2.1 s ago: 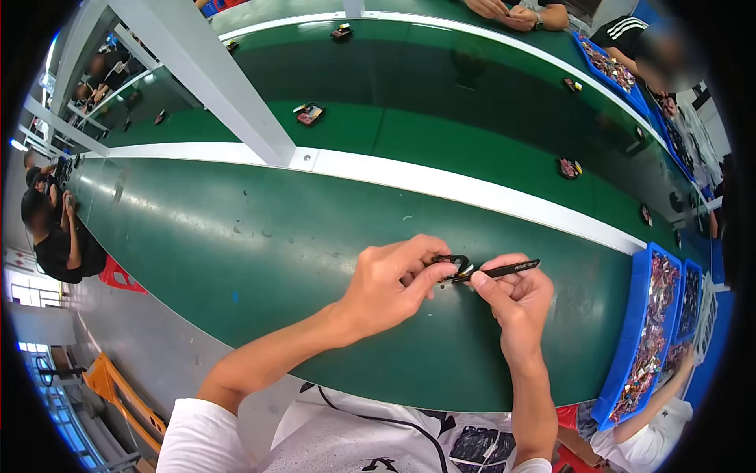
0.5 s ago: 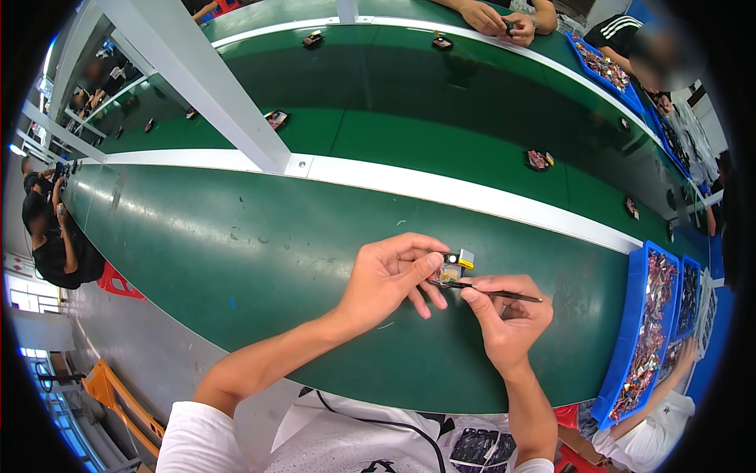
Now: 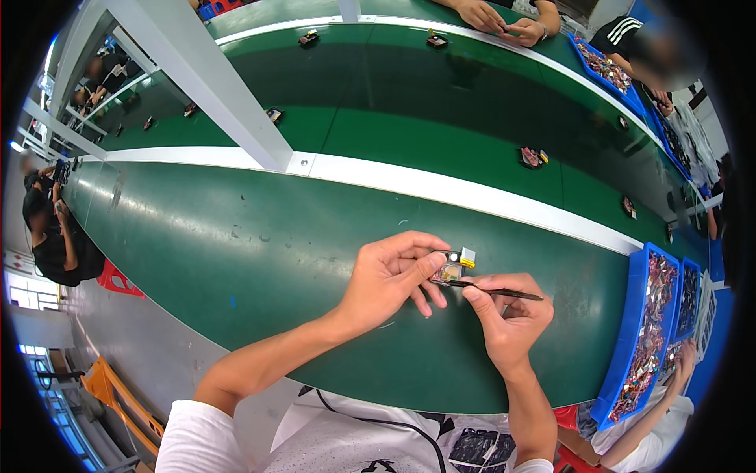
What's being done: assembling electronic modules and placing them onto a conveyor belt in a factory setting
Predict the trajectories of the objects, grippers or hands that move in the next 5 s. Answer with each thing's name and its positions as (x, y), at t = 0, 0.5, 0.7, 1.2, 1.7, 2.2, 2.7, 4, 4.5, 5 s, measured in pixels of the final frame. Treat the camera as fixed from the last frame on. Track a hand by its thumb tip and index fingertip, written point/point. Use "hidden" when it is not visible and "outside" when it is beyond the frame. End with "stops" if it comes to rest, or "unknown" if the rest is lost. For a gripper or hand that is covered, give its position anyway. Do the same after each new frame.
black tweezers: (496, 291) (494, 289) (496, 289) (494, 297) (491, 307) (490, 292) (492, 292) (498, 279) stops
black electronic module with battery: (450, 266) (449, 267) (449, 266) (451, 268) (455, 272) (456, 239) (395, 91) (336, 104) stops
black electronic module with battery: (533, 157) (533, 157) (533, 157) (533, 157) (533, 157) (533, 157) (533, 157) (452, 274) stops
left hand: (439, 257)/(448, 249) (439, 260)/(447, 251) (439, 259)/(446, 251) (441, 261)/(447, 253) (445, 270)/(450, 255) (441, 232)/(440, 221) (404, 89)/(399, 85) (442, 258)/(431, 258) (443, 259)/(432, 257) (445, 266)/(444, 257)
right hand: (470, 286)/(482, 284) (470, 286)/(483, 282) (471, 285)/(485, 279) (468, 291)/(480, 288) (466, 293)/(472, 297) (471, 283)/(481, 283) (469, 279)/(484, 280) (472, 282)/(485, 274) stops

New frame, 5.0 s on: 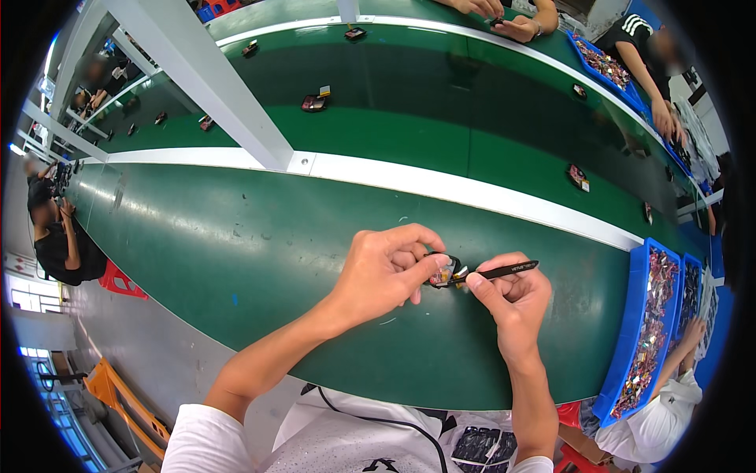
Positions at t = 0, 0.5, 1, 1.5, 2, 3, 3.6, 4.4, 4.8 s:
black tweezers: (496, 272) (505, 274) (500, 290) (499, 291) (502, 294) (496, 297) (478, 309) (477, 288) (472, 291)
black electronic module with battery: (445, 271) (451, 272) (455, 268) (457, 267) (456, 268) (452, 267) (444, 272) (368, 107) (350, 109)
black electronic module with battery: (578, 177) (578, 177) (578, 177) (578, 177) (578, 177) (578, 177) (578, 177) (578, 177) (539, 155)
left hand: (441, 261)/(440, 253) (443, 251)/(451, 252) (441, 249)/(454, 248) (442, 251)/(452, 245) (439, 254)/(451, 245) (439, 253)/(448, 245) (441, 268)/(443, 251) (366, 103)/(356, 99) (483, 130)/(479, 127)
right hand: (473, 276)/(482, 269) (480, 278)/(491, 271) (474, 284)/(488, 280) (474, 285)/(488, 282) (473, 288)/(487, 286) (468, 288)/(480, 286) (454, 292)/(462, 297) (461, 280)/(472, 278) (456, 281)/(465, 278)

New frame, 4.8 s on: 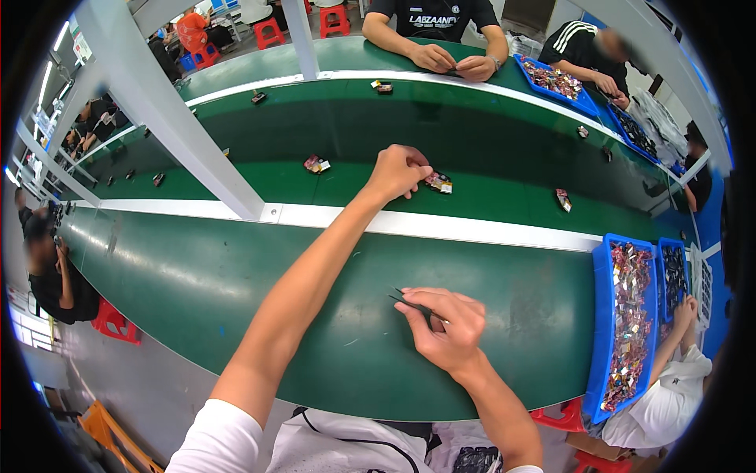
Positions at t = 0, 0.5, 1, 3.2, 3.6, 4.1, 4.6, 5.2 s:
black tweezers: (421, 309) (424, 304) (443, 290) (444, 296) (445, 299) (444, 305) stops
black electronic module with battery: (437, 181) (426, 184) (386, 283) stops
left hand: (428, 167)/(426, 165) (421, 175)/(413, 170) (391, 279)/(395, 273) (395, 281)/(406, 275) (395, 282)/(405, 273) stops
right hand: (406, 302)/(412, 297) (406, 303)/(413, 297) (425, 293)/(436, 286) (423, 297)/(433, 292) (423, 298)/(433, 294) (421, 300)/(431, 298) stops

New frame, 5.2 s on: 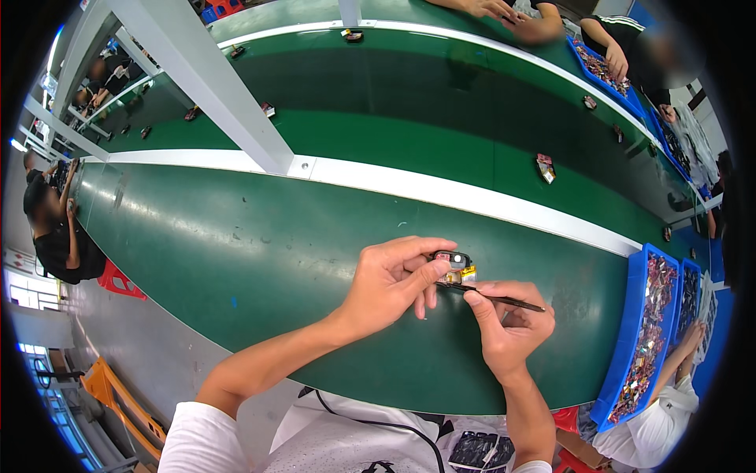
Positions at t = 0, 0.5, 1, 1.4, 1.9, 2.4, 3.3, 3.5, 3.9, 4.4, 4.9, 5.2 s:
black tweezers: (497, 298) (495, 293) (487, 302) (490, 303) (481, 319) (485, 310) (472, 299) (470, 301) (468, 301) (468, 302) (491, 283) (476, 285)
black electronic module with battery: (454, 267) (451, 267) (448, 268) (448, 271) (446, 274) (447, 272) (359, 113) (338, 115) stops
black electronic module with battery: (545, 168) (545, 168) (545, 168) (545, 168) (545, 168) (545, 168) (545, 168) (545, 168) (494, 150) (480, 158) (425, 274) (428, 271)
left hand: (443, 266)/(452, 248) (440, 259)/(449, 247) (440, 260)/(450, 248) (445, 277)/(455, 248) (440, 270)/(448, 251) (443, 263)/(451, 257) (358, 104)/(351, 100) (437, 110)/(435, 104) (471, 134)/(461, 132) (445, 144)/(441, 149) (419, 256)/(418, 256) (424, 263)/(427, 258)
right hand: (472, 290)/(484, 290) (470, 289)/(485, 283) (461, 294)/(473, 292) (460, 294)/(472, 294) (456, 299)/(459, 301) (457, 296)/(464, 297) (458, 290)/(467, 288) (456, 291)/(466, 288) (452, 290)/(466, 290) (451, 294)/(461, 290) (469, 285)/(482, 277) (458, 287)/(470, 280)

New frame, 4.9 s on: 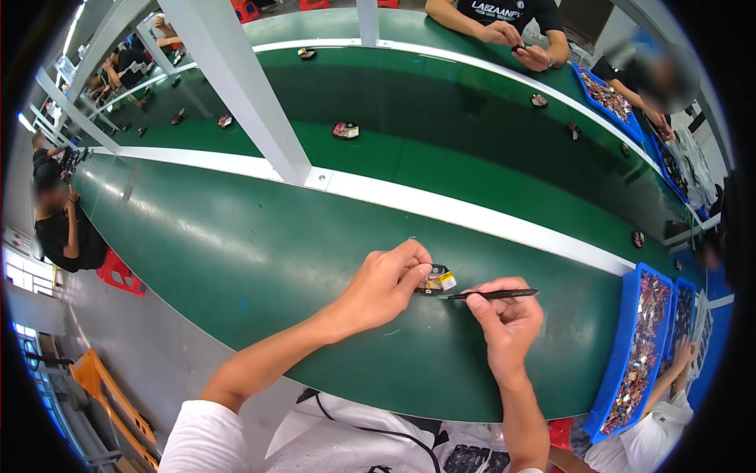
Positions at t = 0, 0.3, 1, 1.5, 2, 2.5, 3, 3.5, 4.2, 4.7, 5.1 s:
black tweezers: (491, 294) (477, 297) (482, 293) (486, 291) (492, 299) (491, 304) (491, 304) (487, 306) (482, 314) stops
black electronic module with battery: (435, 280) (436, 278) (443, 278) (445, 279) (448, 284) (448, 285) (449, 286) (447, 284) stops
left hand: (425, 269)/(424, 269) (430, 275)/(433, 271) (436, 278)/(440, 269) (438, 280)/(445, 269) (441, 277)/(451, 276) (441, 281)/(453, 274) (439, 283)/(450, 275) (436, 279)/(446, 275) (437, 280)/(446, 274) (441, 285)/(448, 275) (439, 286)/(444, 274)
right hand: (471, 296)/(483, 289) (460, 298)/(472, 292) (465, 295)/(475, 289) (468, 294)/(477, 287) (470, 297)/(480, 294) (466, 303)/(477, 299) (466, 303)/(477, 299) (463, 304)/(474, 300) (458, 308)/(467, 305) (456, 308)/(463, 309) (454, 308)/(461, 307)

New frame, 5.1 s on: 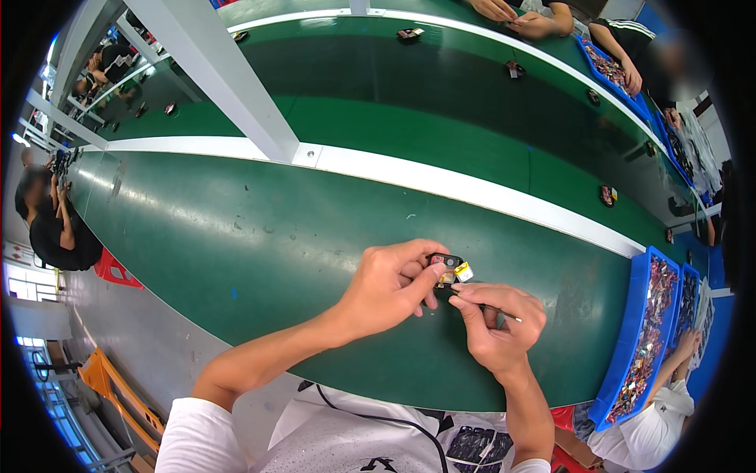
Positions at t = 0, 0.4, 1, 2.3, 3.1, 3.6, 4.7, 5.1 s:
black tweezers: (486, 305) (485, 305) (483, 309) (496, 285) (492, 282) (515, 272) (485, 296) (483, 297)
left hand: (442, 270)/(447, 256) (439, 267)/(446, 258) (438, 266)/(444, 258) (442, 280)/(452, 266) (443, 280)/(448, 271) (440, 267)/(445, 259) (434, 252)/(442, 246) (437, 259)/(445, 250)
right hand: (459, 295)/(467, 294) (458, 295)/(466, 295) (456, 297)/(463, 297) (462, 277)/(466, 275) (460, 278)/(461, 279) (503, 262)/(484, 269) (460, 294)/(470, 280) (457, 293)/(467, 282)

